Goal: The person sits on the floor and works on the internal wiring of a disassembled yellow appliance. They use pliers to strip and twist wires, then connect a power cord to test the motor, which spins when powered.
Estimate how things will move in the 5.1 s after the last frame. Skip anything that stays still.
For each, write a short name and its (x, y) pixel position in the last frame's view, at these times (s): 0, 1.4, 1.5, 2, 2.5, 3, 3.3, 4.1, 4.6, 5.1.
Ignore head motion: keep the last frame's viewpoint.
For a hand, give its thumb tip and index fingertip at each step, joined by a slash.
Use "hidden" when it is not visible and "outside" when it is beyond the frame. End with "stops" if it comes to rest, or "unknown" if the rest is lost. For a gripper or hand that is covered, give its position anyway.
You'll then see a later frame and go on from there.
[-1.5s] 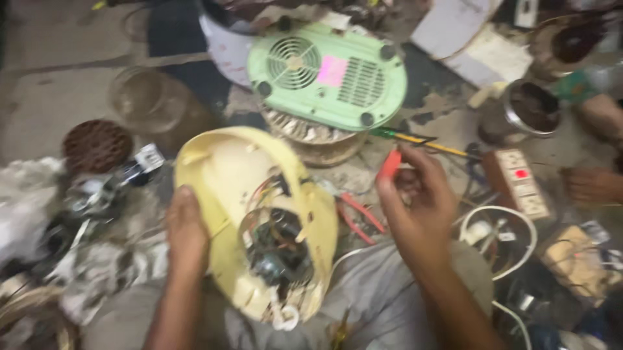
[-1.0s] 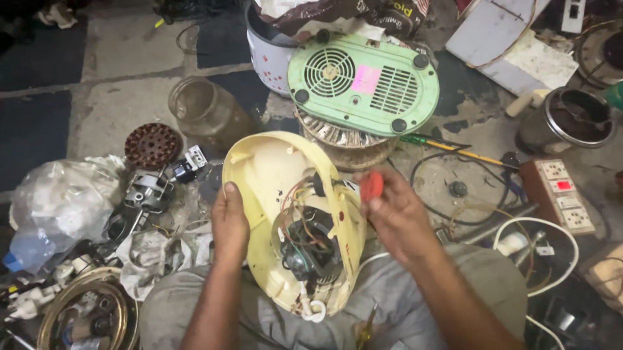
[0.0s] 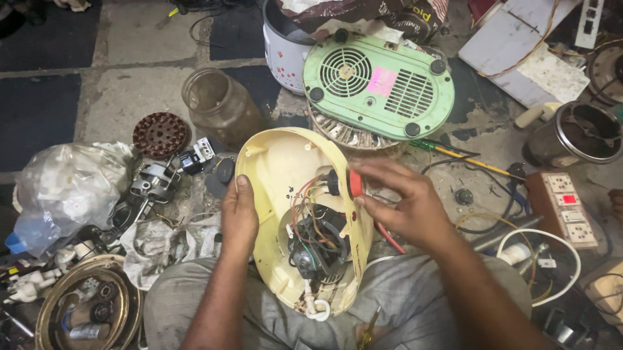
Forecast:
yellow mixer grinder housing with motor: (304, 220) (304, 221) (304, 222) (301, 223) (300, 225) (301, 226) (297, 223) (301, 241) (291, 247) (296, 248)
red control knob: (356, 183) (350, 185) (349, 185) (350, 184) (347, 187) (349, 182) (347, 191) hidden hidden (361, 198)
left hand: (242, 178)/(256, 170) (243, 180)/(253, 169) (243, 180)/(252, 169) (242, 181)/(253, 171) (240, 182)/(250, 172) (235, 183)/(251, 175) (230, 186)/(244, 179) (228, 210)/(238, 184) (216, 212)/(226, 183) (222, 213)/(233, 185)
right hand: (363, 202)/(356, 168) (360, 199)/(346, 171) (355, 201)/(347, 173) (356, 200)/(352, 172) (350, 204)/(348, 172) (349, 193)/(351, 178) (350, 206)/(354, 179) (368, 180)/(364, 189) (365, 199)/(362, 190) (372, 213)/(364, 181)

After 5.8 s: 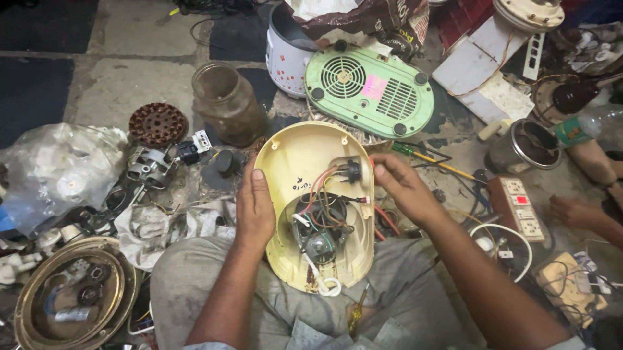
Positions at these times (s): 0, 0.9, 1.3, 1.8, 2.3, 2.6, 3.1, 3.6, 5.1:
yellow mixer grinder housing with motor: (314, 206) (318, 219) (293, 212) (293, 218) (288, 219) (288, 219) (290, 218) (289, 217) (285, 217)
red control knob: (372, 162) (351, 161) (343, 161) stops
left hand: (256, 170)/(260, 150) (295, 231)/(302, 212) (289, 214)/(286, 215) (268, 220)/(264, 221) (271, 213)/(270, 215) (269, 215)/(271, 218) (267, 214)/(266, 216) (267, 215)/(267, 215) (289, 222)/(293, 209)
right hand: (378, 170)/(367, 163) (368, 211)/(379, 179) (319, 252)/(315, 223) (335, 234)/(336, 224) (306, 255)/(302, 238) (315, 268)/(305, 241) (323, 265)/(321, 243) (314, 278)/(315, 259) (310, 229)/(308, 225)

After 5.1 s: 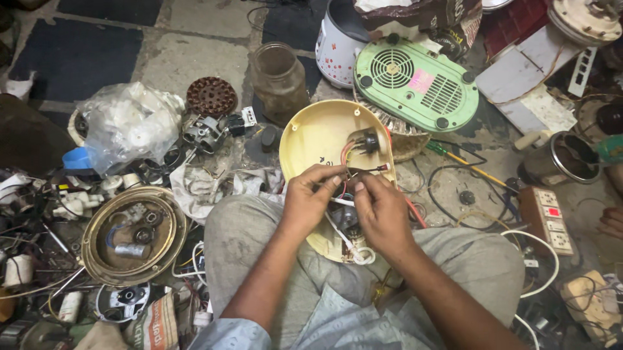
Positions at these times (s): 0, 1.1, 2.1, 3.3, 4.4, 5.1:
left hand: (339, 181)/(345, 169) (345, 188)/(341, 170) (347, 190)/(345, 170) (350, 191)/(347, 173) (348, 198)/(352, 177) (339, 183)/(342, 163)
right hand: (360, 187)/(357, 185) (359, 190)/(359, 184) (369, 183)/(366, 191) (364, 189)/(361, 207) (361, 194)/(361, 209) (374, 182)/(368, 188)

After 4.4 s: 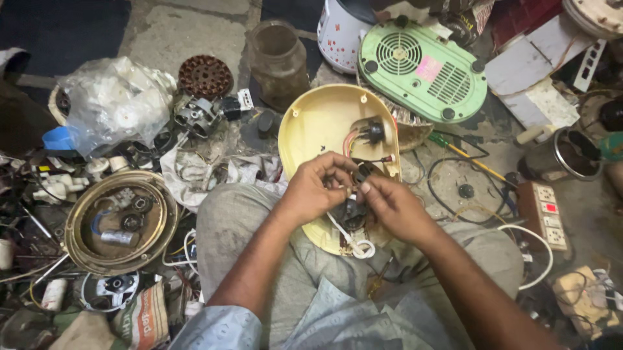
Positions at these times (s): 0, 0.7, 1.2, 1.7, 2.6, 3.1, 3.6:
white power cord with plug: (537, 258) (537, 258) (537, 258) (537, 258) (537, 258) (512, 292) (520, 282)
left hand: (350, 192)/(354, 171) (342, 177)/(345, 156) (290, 147)/(289, 143) (290, 121)/(287, 125) unknown
right hand: (363, 189)/(362, 204) (378, 177)/(370, 182) (393, 237)/(404, 205) (399, 226)/(404, 201) (546, 267)/(560, 264) (478, 307)/(480, 316) outside

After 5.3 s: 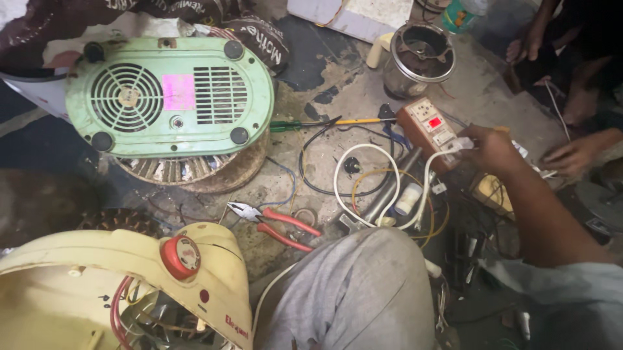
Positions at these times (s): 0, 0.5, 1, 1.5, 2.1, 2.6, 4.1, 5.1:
yellow mixer grinder housing with motor: (136, 295) (128, 322) (128, 331) (136, 313) (134, 336) (130, 325) (124, 320) (110, 321)
red control knob: (181, 257) (181, 257) (181, 257) (181, 257) (156, 264) (130, 272) (134, 257) (127, 252)
white power cord with plug: (394, 190) (392, 192) (379, 203) stops
left hand: outside/(28, 302) outside/(27, 304) outside/(24, 307) outside/(40, 297) outside/(47, 305) outside/(43, 303) outside/(34, 302) outside/(25, 306)
right hand: (457, 157)/(459, 136) (449, 160)/(450, 138) (331, 243)/(322, 222) (192, 314)/(184, 271) (144, 235)/(161, 242) (112, 322)/(106, 267) (117, 296)/(113, 255) (105, 293)/(108, 259)

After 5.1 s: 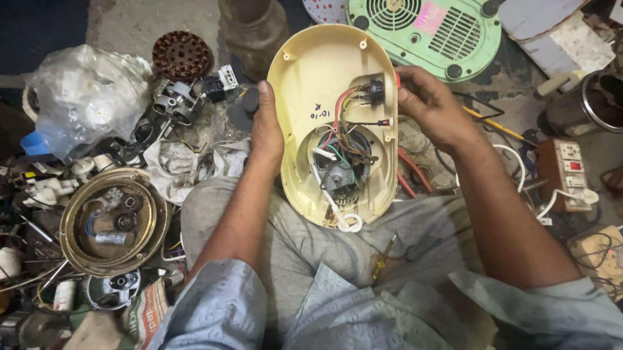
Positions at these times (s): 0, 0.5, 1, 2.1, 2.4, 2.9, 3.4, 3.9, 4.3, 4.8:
yellow mixer grinder housing with motor: (334, 126) (333, 133) (312, 141) (329, 137) (336, 134) (333, 134) (335, 134) (337, 126) (336, 110) (333, 103)
red control knob: (398, 82) (395, 84) (383, 88) (392, 84) (398, 79) (395, 80) (396, 81) hidden hidden hidden
left hand: (261, 86)/(286, 89) (262, 88)/(283, 91) (249, 92)/(270, 88) (258, 92)/(285, 91) (263, 88)/(286, 94) (260, 88)/(287, 93) (261, 89)/(287, 93) (261, 89)/(292, 84) (257, 75)/(294, 68) (255, 73)/(285, 72)
right hand: (396, 90)/(388, 78) (396, 96)/(389, 78) (385, 99)/(379, 83) (394, 98)/(388, 75) (396, 85)/(388, 72) (394, 90)/(389, 73) (394, 95)/(390, 70) (394, 64)/(378, 71) (390, 50)/(375, 58) (385, 44)/(370, 45)

